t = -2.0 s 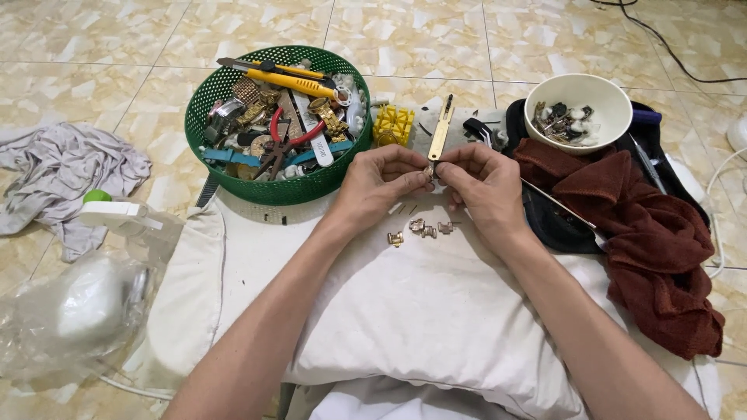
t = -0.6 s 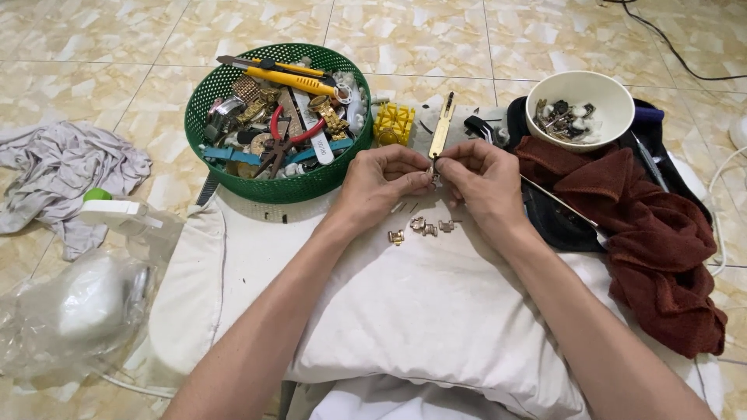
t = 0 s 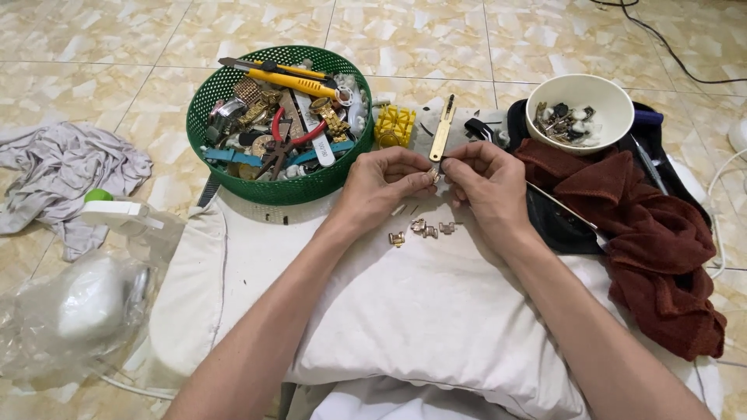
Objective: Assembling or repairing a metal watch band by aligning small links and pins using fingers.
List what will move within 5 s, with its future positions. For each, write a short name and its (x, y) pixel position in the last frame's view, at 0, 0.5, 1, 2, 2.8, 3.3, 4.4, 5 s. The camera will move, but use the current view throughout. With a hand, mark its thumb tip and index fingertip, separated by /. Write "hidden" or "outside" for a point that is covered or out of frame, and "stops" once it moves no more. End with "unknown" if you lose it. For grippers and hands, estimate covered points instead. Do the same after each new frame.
left hand: (429, 179)/(430, 166) (419, 166)/(425, 159) (427, 178)/(428, 158) stops
right hand: (448, 162)/(447, 158) (437, 174)/(435, 170) (441, 167)/(439, 164) (442, 165)/(440, 162) (444, 164)/(442, 163) (444, 166)/(442, 164) (438, 174)/(437, 168) (445, 166)/(443, 163)

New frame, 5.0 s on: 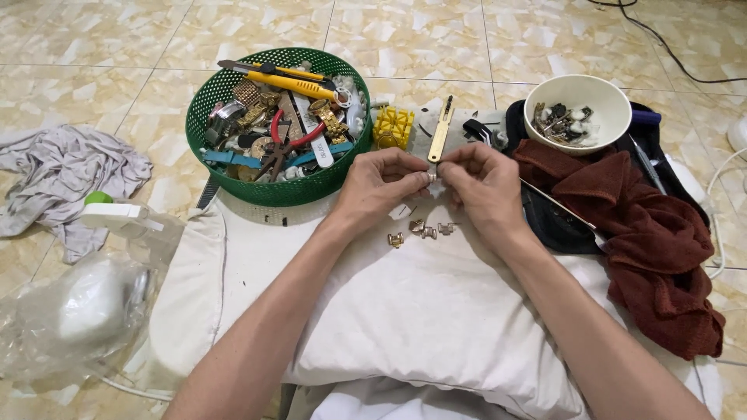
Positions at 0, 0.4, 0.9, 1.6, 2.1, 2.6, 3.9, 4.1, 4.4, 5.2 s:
left hand: (424, 177)/(428, 167) (424, 176)/(428, 166) (424, 177)/(428, 167) (423, 175)/(427, 165) (422, 172)/(427, 163) (421, 172)/(426, 164) (420, 167)/(421, 160) (423, 170)/(419, 165) (424, 175)/(421, 153) (425, 173)/(435, 160)

